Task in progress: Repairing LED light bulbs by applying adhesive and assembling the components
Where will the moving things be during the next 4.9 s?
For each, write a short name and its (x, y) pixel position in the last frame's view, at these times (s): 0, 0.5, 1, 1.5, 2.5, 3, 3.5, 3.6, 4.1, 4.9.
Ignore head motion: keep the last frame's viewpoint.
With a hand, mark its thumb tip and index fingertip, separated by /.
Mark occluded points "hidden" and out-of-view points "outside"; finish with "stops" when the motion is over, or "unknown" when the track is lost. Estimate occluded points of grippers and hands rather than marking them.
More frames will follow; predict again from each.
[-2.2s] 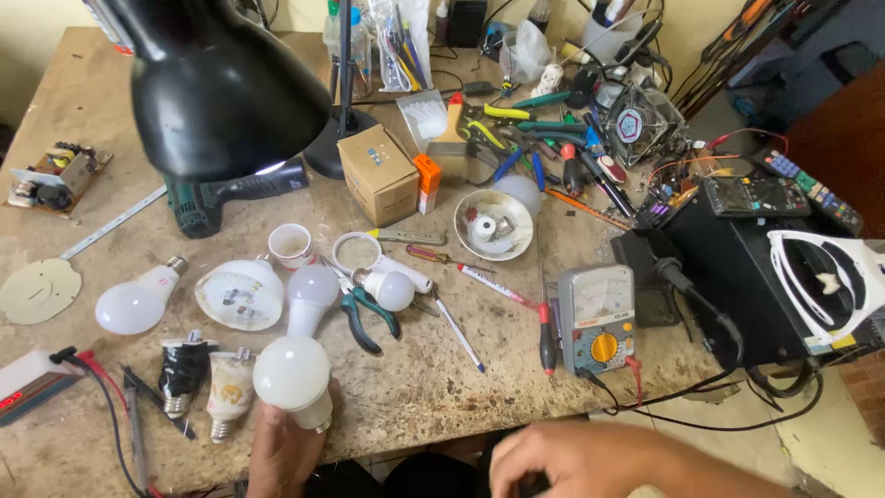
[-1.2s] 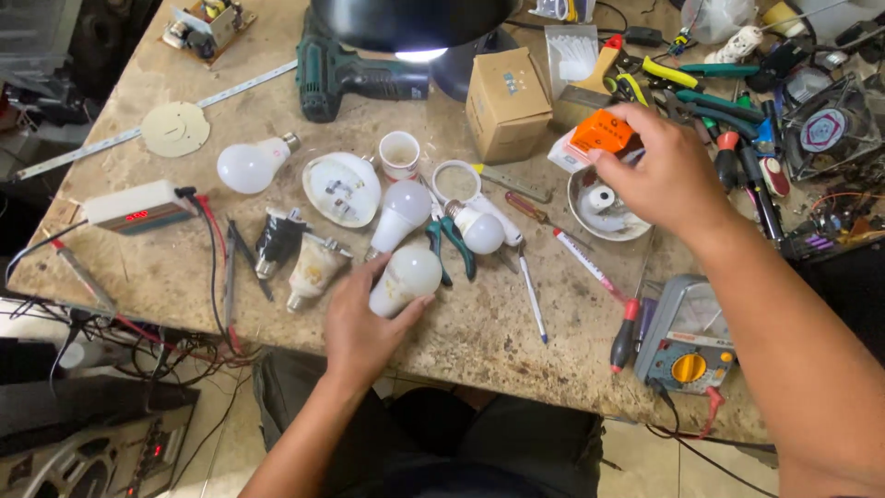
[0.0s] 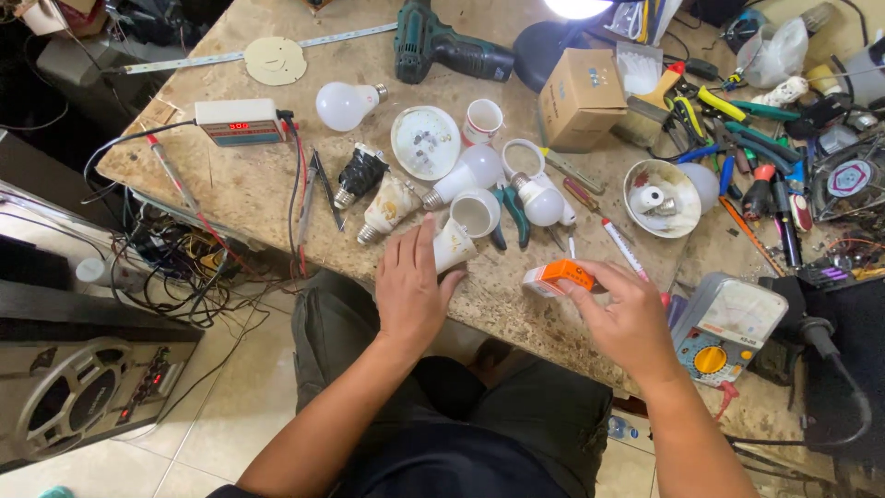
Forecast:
orange and white glue box: (557, 278) (540, 301) (544, 299) (555, 303) (549, 303) (632, 229) (579, 246) stops
small white glue bottle: hidden hidden hidden hidden hidden (679, 261) (612, 304) (598, 303) (569, 308) (527, 313)
small white glue cap: hidden hidden hidden hidden hidden (726, 267) (625, 293) (611, 294) (586, 298) (625, 286)
left hand: (462, 274)/(428, 217) (539, 320)/(542, 275) (543, 325)/(541, 278) (544, 327)/(547, 282) (554, 331)/(551, 267) (609, 266)/(631, 201) (619, 318)/(616, 315) (611, 311)/(613, 308) (576, 324)/(582, 314) (536, 326)/(537, 308)
right hand: (562, 283)/(568, 263) (533, 304)/(526, 291) (562, 283)/(561, 264) (558, 314)/(564, 312) (571, 299)/(571, 294) (723, 268)/(728, 263) (622, 290)/(598, 273) (609, 291)/(588, 274) (579, 305)/(560, 287) (631, 281)/(623, 269)

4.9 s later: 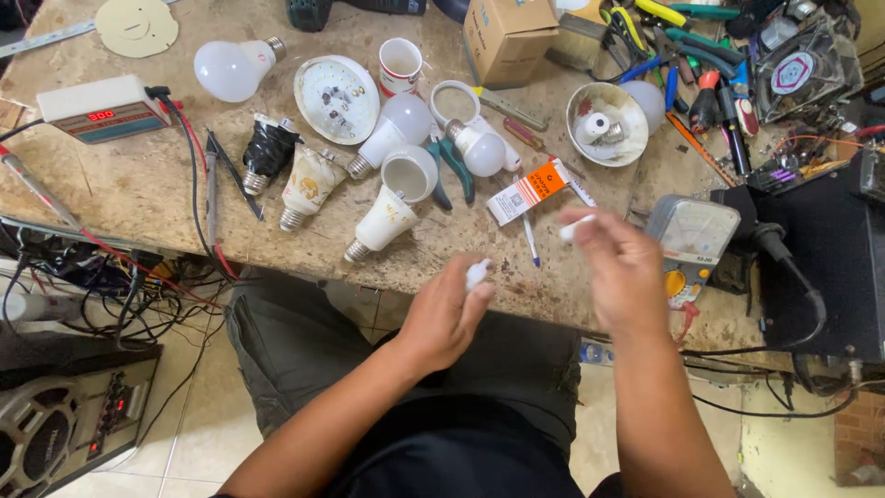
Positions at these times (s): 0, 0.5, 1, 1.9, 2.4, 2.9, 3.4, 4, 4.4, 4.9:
stained white LED bulb body: (382, 224) (382, 224) (382, 224) (373, 224) (366, 219) (365, 217) (346, 242) (304, 279) (303, 265) (312, 258)
frosted bulb dome: (409, 173) (409, 173) (409, 173) (409, 173) (409, 173) (409, 173) (392, 194) (353, 256) (361, 248) (364, 240)
small white glue bottle: (476, 275) (434, 263) (461, 273) (439, 241) (433, 240) (425, 244) stops
small white glue cap: (574, 228) (509, 242) stops
left hand: (487, 288)/(487, 267) (457, 267)/(458, 252) (482, 280)/(477, 255) (406, 239)/(368, 190) (398, 228)/(352, 178) (397, 230)/(350, 177) (388, 259)/(344, 184) (332, 302)/(313, 243) (334, 287)/(312, 222) (348, 280)/(325, 218)
right hand: (578, 223)/(568, 212) (505, 253)/(516, 226) (463, 270)/(463, 264) (439, 248)/(449, 234) (437, 261)/(451, 231) (432, 201)/(399, 137) (406, 231)/(365, 171) (353, 292)/(352, 231) (360, 282)/(377, 216) (363, 276)/(377, 209)

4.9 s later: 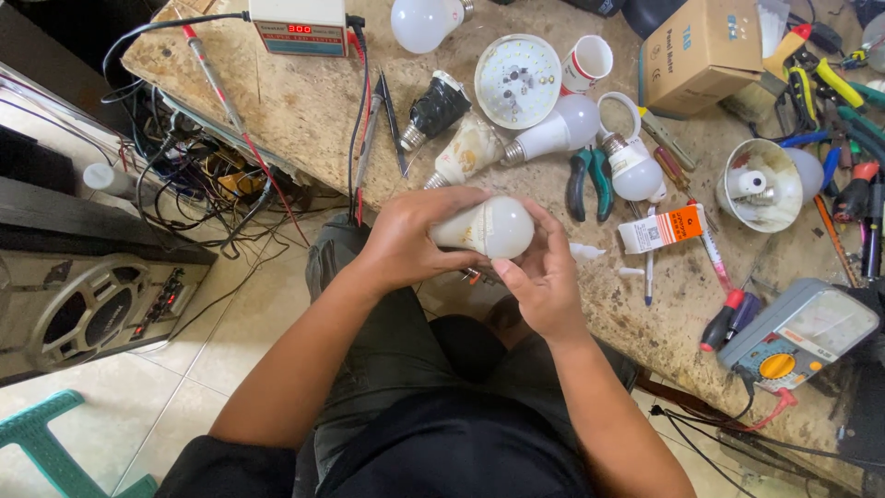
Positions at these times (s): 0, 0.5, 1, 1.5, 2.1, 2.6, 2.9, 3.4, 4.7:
stained white LED bulb body: (460, 230) (463, 233) (467, 233) (473, 230) (477, 233) (477, 232) (477, 234) (483, 233) (503, 229)
frosted bulb dome: (509, 227) (511, 229) (513, 225) (517, 221) (519, 224) (519, 225) (519, 225) (523, 226) (532, 222)
small white glue bottle: (585, 252) (585, 252) (585, 252) (585, 252) (585, 252) (585, 252) (585, 252) (585, 252) (568, 269)
left hand: (488, 262)/(491, 196) (491, 262)/(491, 198) (497, 261)/(490, 197) (501, 259)/(495, 185) (509, 263)/(500, 183) (514, 265)/(501, 185) (516, 264)/(503, 185) (517, 265)/(508, 189) (518, 260)/(517, 188)
right hand: (497, 261)/(528, 200) (503, 255)/(530, 204) (510, 251)/(536, 200) (518, 246)/(540, 200) (523, 246)/(544, 202) (526, 247)/(540, 204) (523, 253)/(541, 199) (556, 275)/(616, 251) (547, 271)/(562, 265)

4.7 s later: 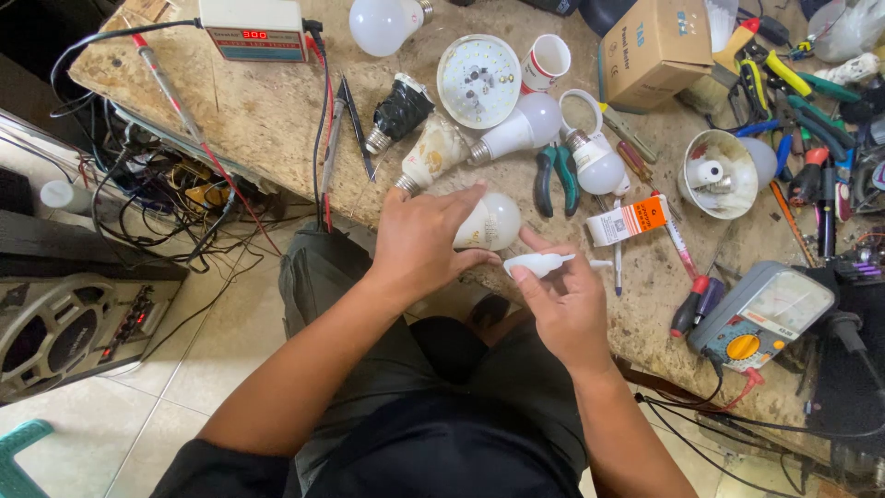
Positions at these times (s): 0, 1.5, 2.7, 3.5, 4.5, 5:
stained white LED bulb body: (472, 228) (471, 233) (474, 235) (475, 235) (490, 243) (491, 243)
small white glue bottle: (535, 264) (532, 226) (534, 225) (545, 220) (553, 253) (552, 252)
left hand: (489, 258)/(484, 188) (492, 266)/(482, 203) (486, 265)/(483, 199) (490, 265)/(487, 193) (488, 267)/(497, 202) (488, 267)/(496, 202)
right hand: (516, 267)/(531, 261) (507, 227)/(523, 218) (511, 226)/(523, 220) (520, 223)/(525, 215) (538, 255)/(536, 244) (541, 253)/(536, 244)

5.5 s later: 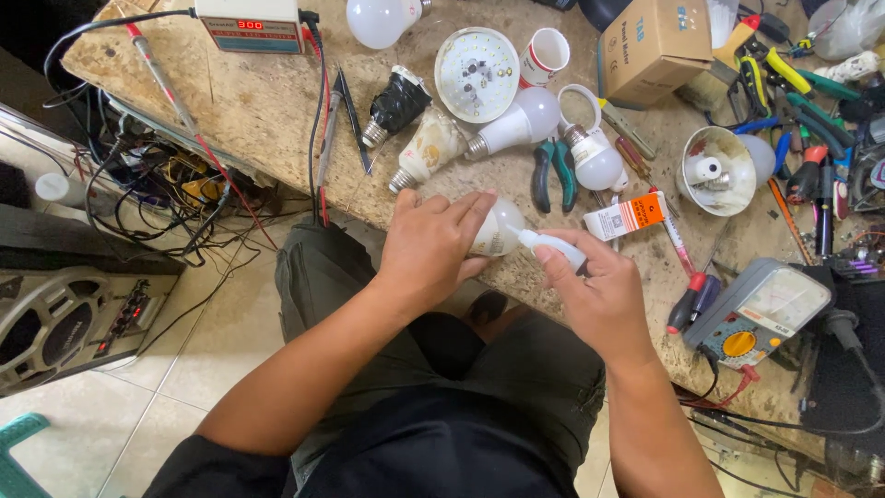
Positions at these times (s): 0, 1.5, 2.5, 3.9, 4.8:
small white glue bottle: (555, 249) (556, 243) (556, 243) (588, 245) (565, 247)
left hand: (483, 262)/(491, 195) (485, 265)/(497, 199) (481, 267)/(498, 201) (503, 263)/(491, 196) (517, 262)/(496, 192)
right hand: (540, 252)/(536, 239) (543, 242)/(538, 234) (543, 247)/(540, 234) (583, 248)/(582, 234) (523, 254)/(538, 206)

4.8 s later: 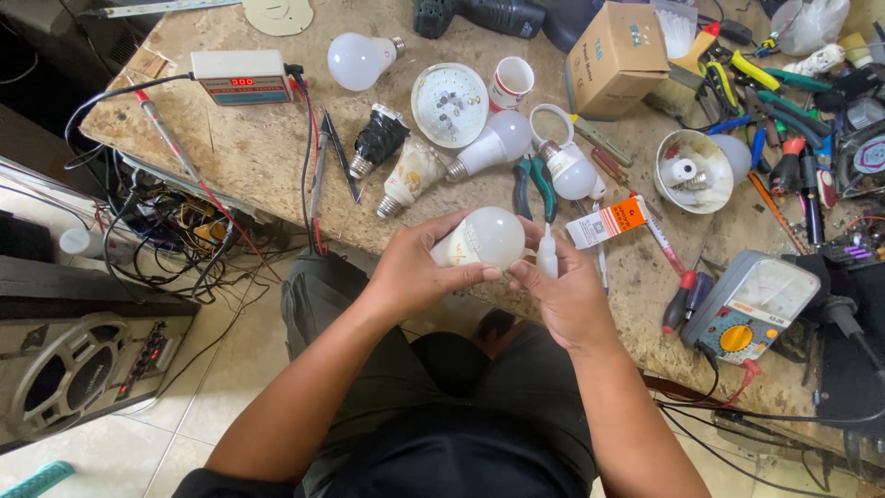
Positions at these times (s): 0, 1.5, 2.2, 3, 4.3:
stained white LED bulb body: (455, 248) (432, 239) (439, 252) (457, 264) (470, 270)
frosted bulb dome: (494, 237) (467, 217) (460, 202) (480, 210) (513, 235)
small white glue bottle: (548, 255) (555, 230) (532, 232) stops
left hand: (499, 271)/(476, 209) (478, 245)/(456, 200) (443, 209)/(464, 210) (447, 222)/(483, 214) (491, 269)/(471, 255)
right hand: (507, 264)/(518, 218) (540, 228)/(542, 203) (514, 240)/(531, 212) (505, 306)/(555, 205) (506, 288)/(529, 212)

